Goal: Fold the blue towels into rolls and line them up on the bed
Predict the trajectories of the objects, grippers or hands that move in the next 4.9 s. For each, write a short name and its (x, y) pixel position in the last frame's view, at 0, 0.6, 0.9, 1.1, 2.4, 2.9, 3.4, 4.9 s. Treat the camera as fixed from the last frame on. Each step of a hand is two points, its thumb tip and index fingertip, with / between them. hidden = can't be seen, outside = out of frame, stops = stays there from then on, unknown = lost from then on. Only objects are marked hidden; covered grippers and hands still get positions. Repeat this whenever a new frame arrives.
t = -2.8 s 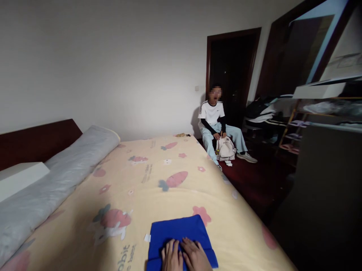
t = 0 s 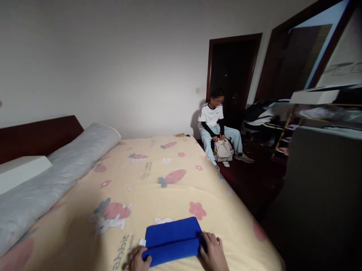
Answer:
left hand: (143, 256)/(146, 248) (159, 249)/(162, 237) (166, 249)/(170, 239) (173, 246)/(177, 239) (171, 258)/(177, 247) (154, 263)/(162, 240) (153, 253)/(157, 242) (148, 247)/(152, 229)
right hand: (203, 244)/(198, 234) (192, 239)/(190, 231) (186, 243)/(181, 239) (178, 243)/(175, 244) (190, 254)/(182, 244) (201, 245)/(193, 234) (202, 241)/(196, 236) (196, 239)/(187, 223)

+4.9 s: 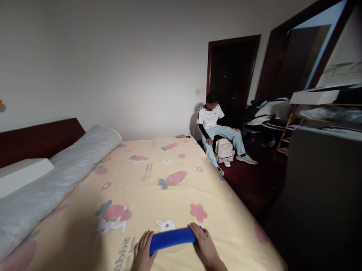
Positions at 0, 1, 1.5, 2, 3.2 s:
blue towel with white tag: (173, 239) (184, 257) (183, 260) (184, 260) (226, 193)
right hand: (197, 241)/(188, 225) (178, 254)/(179, 230) (175, 260)/(179, 236) (177, 252)/(179, 230) (242, 210)/(234, 202)

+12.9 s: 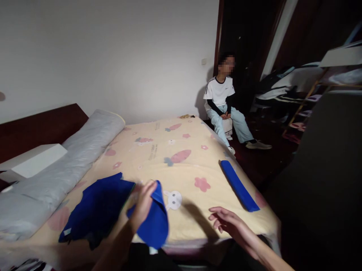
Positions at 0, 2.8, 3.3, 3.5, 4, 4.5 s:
blue towel with white tag: (153, 218) (177, 201) (178, 204) (178, 203) (178, 203) (177, 199)
left hand: (154, 186)/(155, 187) (127, 205)/(129, 203) unknown
right hand: (218, 212)/(210, 211) (242, 217)/(240, 216) (244, 221)/(239, 219) unknown

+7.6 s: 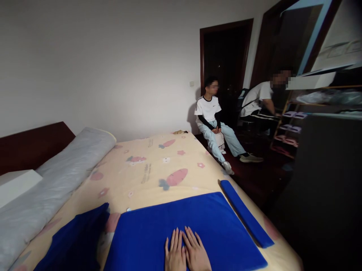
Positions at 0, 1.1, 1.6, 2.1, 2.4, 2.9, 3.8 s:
left hand: (182, 247)/(182, 232) (172, 237)/(172, 222) (131, 221)/(125, 214) (132, 217)/(125, 213) (171, 212)/(171, 202) (126, 219)/(118, 217) (175, 234)/(175, 221)
right hand: (186, 247)/(180, 231) (189, 237)/(185, 223) (208, 204)/(209, 195) (209, 203)/(210, 194) (181, 212)/(178, 202) (216, 203)/(219, 194) (194, 227)/(193, 213)

